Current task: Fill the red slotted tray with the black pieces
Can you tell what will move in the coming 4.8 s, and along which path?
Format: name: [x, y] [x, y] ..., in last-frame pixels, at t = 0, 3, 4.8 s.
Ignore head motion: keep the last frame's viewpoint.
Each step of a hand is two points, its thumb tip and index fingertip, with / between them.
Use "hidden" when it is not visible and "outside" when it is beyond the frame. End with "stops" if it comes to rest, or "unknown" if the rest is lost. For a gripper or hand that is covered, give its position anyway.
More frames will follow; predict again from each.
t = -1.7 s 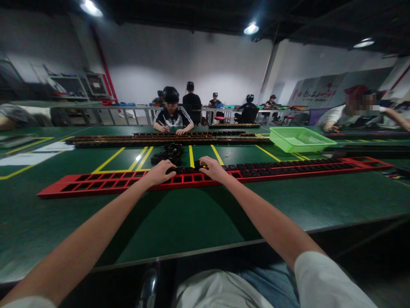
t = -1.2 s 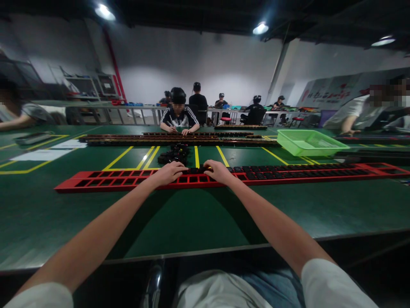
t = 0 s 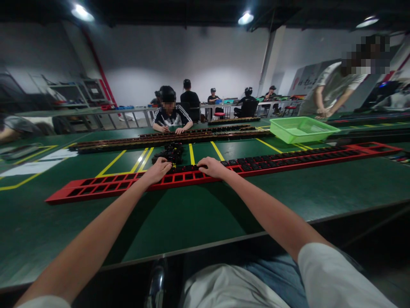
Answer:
left hand: [171, 164]/[172, 166] [187, 170]/[191, 165] [188, 171]/[192, 166]

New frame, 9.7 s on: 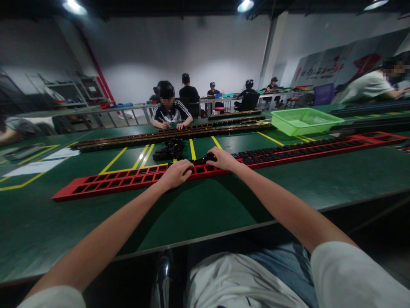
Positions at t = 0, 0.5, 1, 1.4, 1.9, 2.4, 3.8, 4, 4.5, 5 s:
pile of black pieces: [169, 151] [169, 151] [169, 151] [169, 151] [169, 151] [169, 151] [181, 158] [190, 158] [202, 156] [189, 158]
left hand: [191, 171]/[194, 170] [191, 171]/[194, 171] [191, 171]/[193, 171] [191, 171]/[194, 172] [191, 171]/[193, 172] [191, 171]/[194, 172] [194, 147]/[193, 148] [199, 144]/[200, 144] [212, 143]/[211, 148] unknown

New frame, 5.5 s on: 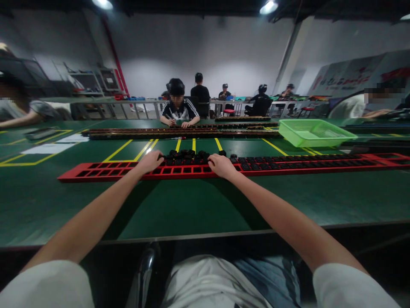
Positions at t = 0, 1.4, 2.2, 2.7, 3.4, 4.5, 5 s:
black plastic piece: hidden [187, 169] [188, 167] [189, 167] [194, 169] [193, 171] [196, 173]
left hand: [163, 158]/[162, 158] [189, 172]/[194, 166] [189, 171]/[194, 164] [189, 171]/[194, 164] [189, 173]/[195, 166] [189, 170]/[193, 170] [191, 173]/[192, 173]
right hand: [209, 162]/[208, 161] [217, 158]/[213, 158] [211, 164]/[208, 165] [205, 167]/[204, 164] [201, 173]/[196, 165] [199, 177]/[196, 169] [197, 176]/[198, 170]

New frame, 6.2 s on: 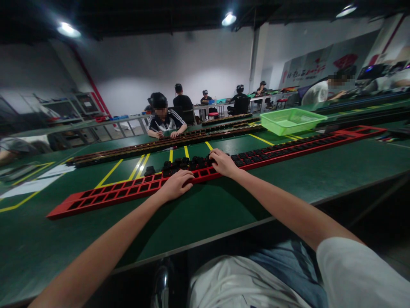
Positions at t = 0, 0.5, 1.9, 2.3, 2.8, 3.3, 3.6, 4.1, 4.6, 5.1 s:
right hand: [214, 162]/[209, 160] [215, 164]/[208, 163] [216, 165]/[209, 167] [214, 164]/[205, 164] [205, 167]/[203, 169] [199, 166]/[195, 168] [222, 152]/[218, 152] [216, 157]/[212, 157] [214, 158]/[214, 162] [211, 157]/[212, 160]

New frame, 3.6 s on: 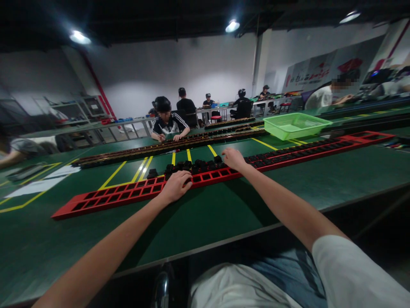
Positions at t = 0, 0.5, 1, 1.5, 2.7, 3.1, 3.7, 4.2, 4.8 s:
black plastic piece: [218, 159] [218, 160] [218, 158] [217, 158] [215, 153] [230, 153] [232, 150] [233, 154] [232, 164]
right hand: [225, 156]/[221, 156] [219, 161]/[215, 160] [217, 162]/[217, 165] [214, 161]/[215, 164] [217, 154]/[213, 151] [230, 156]/[227, 145] [233, 152]/[229, 144] [233, 158]/[230, 148] [234, 170]/[226, 165]

